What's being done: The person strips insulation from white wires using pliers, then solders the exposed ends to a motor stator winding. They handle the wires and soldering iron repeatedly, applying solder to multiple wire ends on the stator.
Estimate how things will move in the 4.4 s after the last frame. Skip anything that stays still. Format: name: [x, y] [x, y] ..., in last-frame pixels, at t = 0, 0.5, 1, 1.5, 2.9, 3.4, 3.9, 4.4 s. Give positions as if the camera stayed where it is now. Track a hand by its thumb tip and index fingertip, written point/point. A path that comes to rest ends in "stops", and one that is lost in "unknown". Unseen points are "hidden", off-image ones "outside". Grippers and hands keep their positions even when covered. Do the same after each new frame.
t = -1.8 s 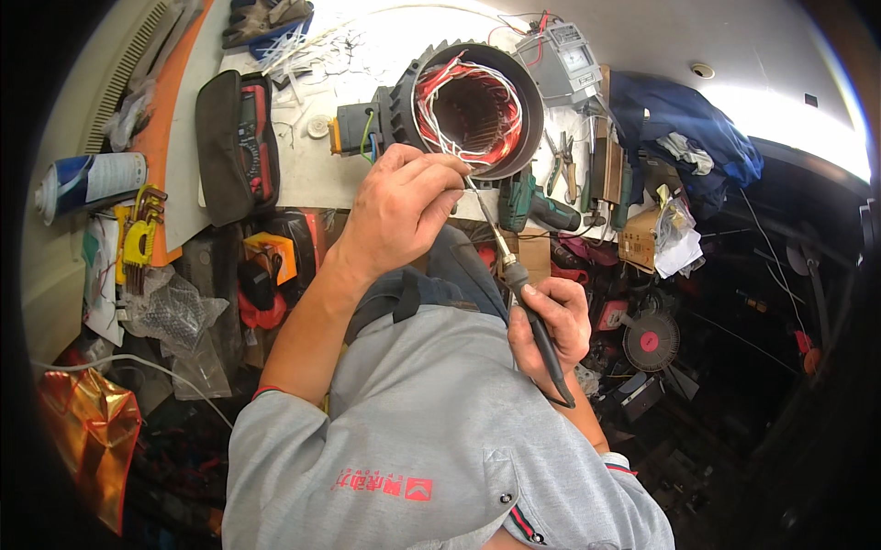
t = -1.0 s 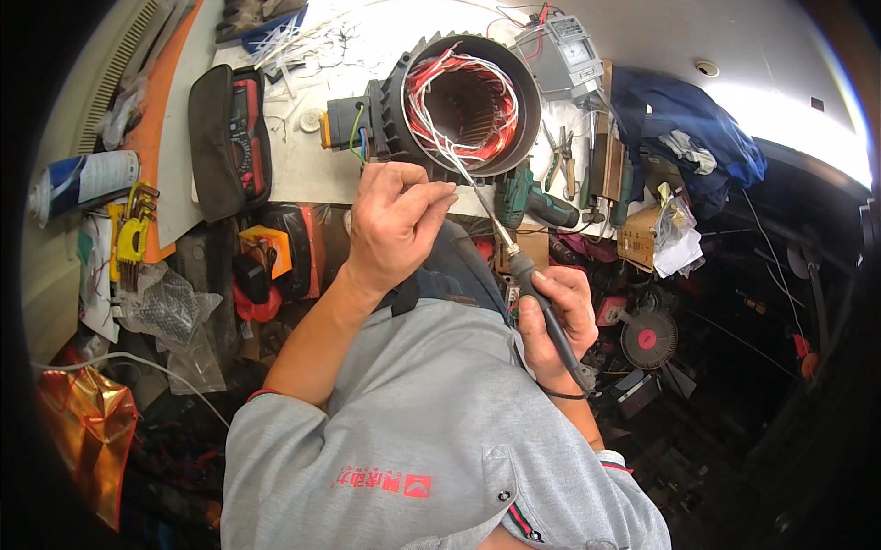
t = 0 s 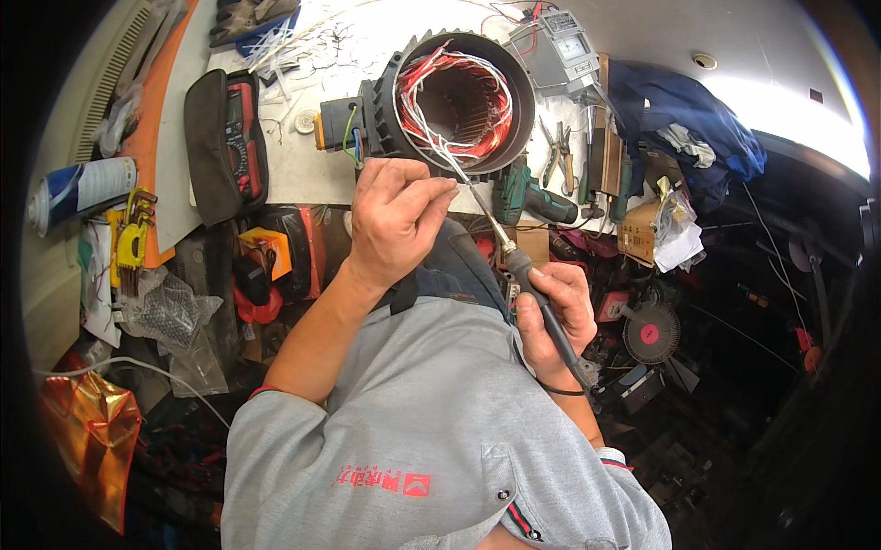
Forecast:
black-handled soldering iron: [522, 269] [522, 271] [521, 270] [520, 268] [520, 277] [514, 279] [536, 262] [536, 254]
left hand: [444, 192]/[448, 183] [446, 183]/[446, 178] [446, 179]/[447, 172] [443, 172]/[446, 166] unknown

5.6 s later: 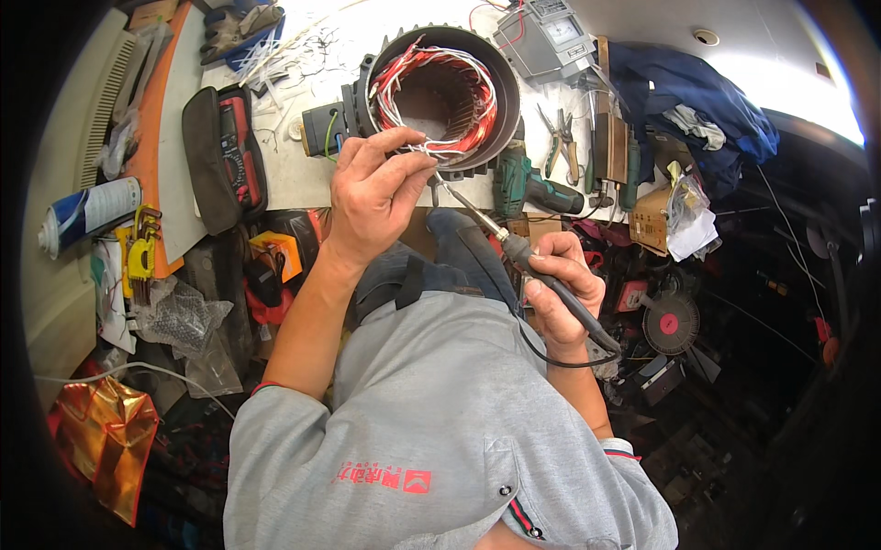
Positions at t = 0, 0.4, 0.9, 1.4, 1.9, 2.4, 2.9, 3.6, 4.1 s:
black-handled soldering iron: [523, 253] [523, 255] [530, 264] [609, 280] [645, 229] [652, 167] [627, 154] [572, 120] [539, 121]
thin piece of solder wire: hidden hidden hidden hidden [413, 240] [507, 211] [598, 187] hidden hidden
motor stator with red windings: [436, 99] [436, 99] [436, 99] [436, 99] [436, 99] [436, 99] [436, 99] [436, 99] [424, 117]
left hand: [425, 171]/[427, 160] [425, 171]/[427, 160] [423, 169]/[425, 161] [421, 164]/[424, 155] [404, 255]/[403, 248] [502, 266]/[501, 257] [587, 203]/[582, 193] [428, 111]/[427, 88] [326, 114]/[333, 106]
right hand: [525, 291]/[530, 262] [524, 293]/[529, 264] [533, 300]/[540, 271] [611, 318]/[626, 286] [653, 263]/[659, 232] [658, 196]/[660, 165] [608, 191]/[625, 171] [547, 137]/[554, 126] [521, 136]/[523, 128]

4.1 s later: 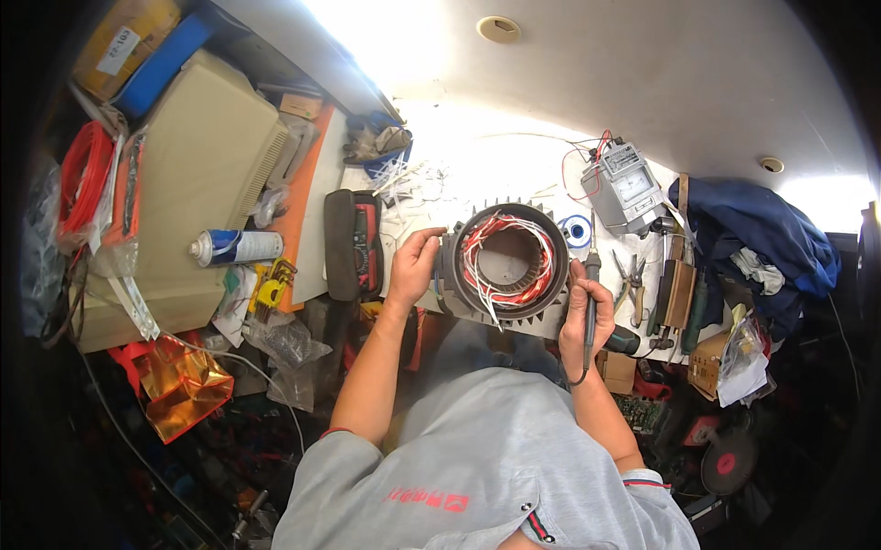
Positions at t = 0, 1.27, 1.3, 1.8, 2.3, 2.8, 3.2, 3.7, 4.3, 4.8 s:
black-handled soldering iron: [592, 278] [633, 303] [629, 305] [612, 323] [610, 318] [603, 274] [645, 308] [640, 350] stops
motor stator with red windings: [507, 260] [528, 261] [528, 261] [537, 266] [535, 267] [512, 263] [519, 269] [516, 262] [509, 258] [509, 258]
left hand: [435, 239]/[442, 232] [444, 253]/[452, 239] [445, 235]/[458, 224] [482, 210]/[496, 216] [474, 219]/[487, 222] [436, 262]/[448, 253] [495, 307]/[488, 285] [545, 325]/[546, 320] [505, 317]/[512, 300] [532, 332]/[535, 327]
right hand: [575, 290]/[577, 283] [621, 311]/[623, 305] [615, 315]/[618, 309] [602, 328]/[604, 320] [600, 320]/[602, 315] [593, 271]/[592, 267] [634, 309]/[635, 303] [627, 357]/[629, 352] [628, 363]/[630, 358] unknown

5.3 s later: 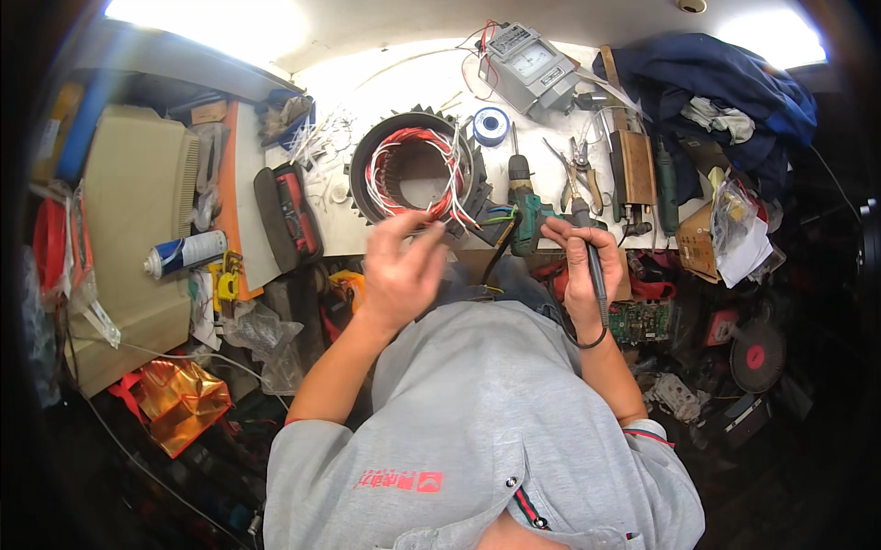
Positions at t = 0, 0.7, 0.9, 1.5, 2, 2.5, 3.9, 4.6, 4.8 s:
black-handled soldering iron: [585, 227] [575, 228] [568, 231] [558, 230] [523, 266] [561, 256] [609, 218] [594, 188] [602, 171]
thin piece of solder wire: hidden hidden hidden [537, 251] [509, 290] [483, 292] [464, 273] [472, 263] [478, 260]
left hand: [434, 248]/[435, 223] [443, 242]/[434, 234] [446, 251]/[441, 240] [427, 258]/[422, 244] [501, 302]/[502, 291] [468, 316]/[471, 309] [468, 301]/[466, 296] [465, 282]/[460, 280] [470, 278]/[465, 276]
right hand: [570, 240]/[570, 232] [562, 245]/[563, 237] [551, 248]/[553, 239] [540, 258]/[543, 248] [509, 296]/[509, 285] [561, 297]/[555, 283] [633, 242]/[620, 213] [598, 215]/[602, 194] [612, 193]/[614, 167]

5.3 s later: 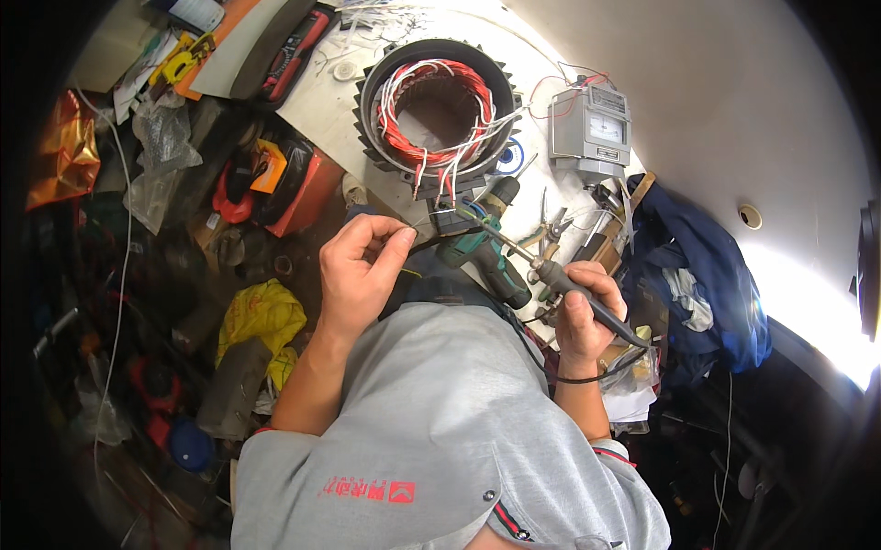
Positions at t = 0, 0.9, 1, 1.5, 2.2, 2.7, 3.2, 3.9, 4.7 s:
black-handled soldering iron: [555, 278] [540, 258] [540, 258] [539, 259] [536, 259] stops
right hand: [570, 293]/[570, 275] [549, 279]/[552, 255] [548, 279]/[550, 255] [543, 282]/[547, 260] [540, 283]/[545, 261] stops

